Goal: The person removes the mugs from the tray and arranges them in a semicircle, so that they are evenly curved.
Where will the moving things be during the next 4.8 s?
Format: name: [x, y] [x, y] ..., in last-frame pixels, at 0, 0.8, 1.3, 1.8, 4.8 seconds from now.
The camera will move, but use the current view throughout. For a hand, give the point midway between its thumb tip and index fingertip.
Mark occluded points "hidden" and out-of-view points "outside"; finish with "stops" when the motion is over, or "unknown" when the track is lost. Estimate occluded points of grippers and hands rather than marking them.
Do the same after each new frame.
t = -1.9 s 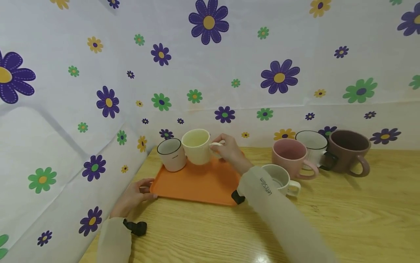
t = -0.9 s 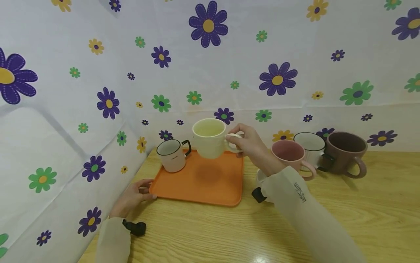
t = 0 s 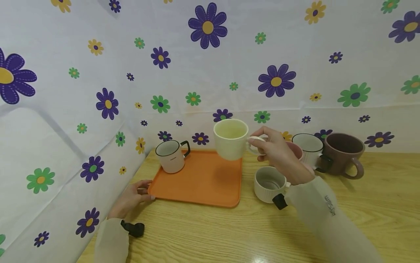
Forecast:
pale yellow mug with ring handle: [231, 139] [246, 144] [259, 147] [283, 145] hidden
right hand: [249, 138] [265, 143] [280, 148] [304, 148] unknown

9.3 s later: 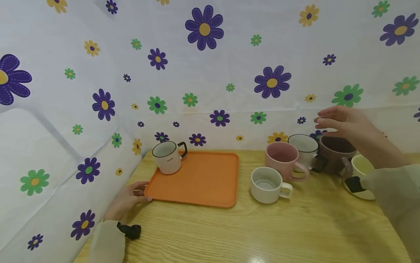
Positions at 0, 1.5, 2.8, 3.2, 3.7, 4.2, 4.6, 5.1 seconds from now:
white mug with black rim, black handle and lettering: [167, 158] [167, 158] [167, 158] [168, 158] [171, 160] [170, 161] [180, 155] [185, 148]
right hand: [314, 119] [219, 134] [192, 142] [185, 144] [185, 156] [182, 157] [191, 151] [200, 145]

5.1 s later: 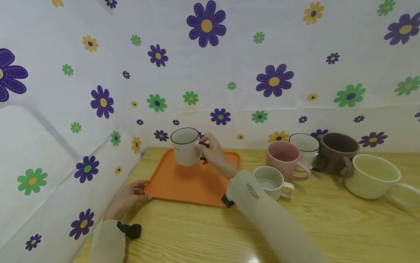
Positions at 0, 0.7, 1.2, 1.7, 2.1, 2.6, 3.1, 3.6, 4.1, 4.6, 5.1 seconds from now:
white mug with black rim, black handle and lettering: [186, 147] [199, 143] [219, 140] [234, 138] [251, 139] [268, 142] [282, 145] [295, 150] [311, 156] [331, 162] [342, 170]
right hand: [200, 144] [217, 142] [237, 139] [253, 138] [271, 140] [287, 144] [304, 147] [319, 155] [334, 162] [355, 170] [369, 177]

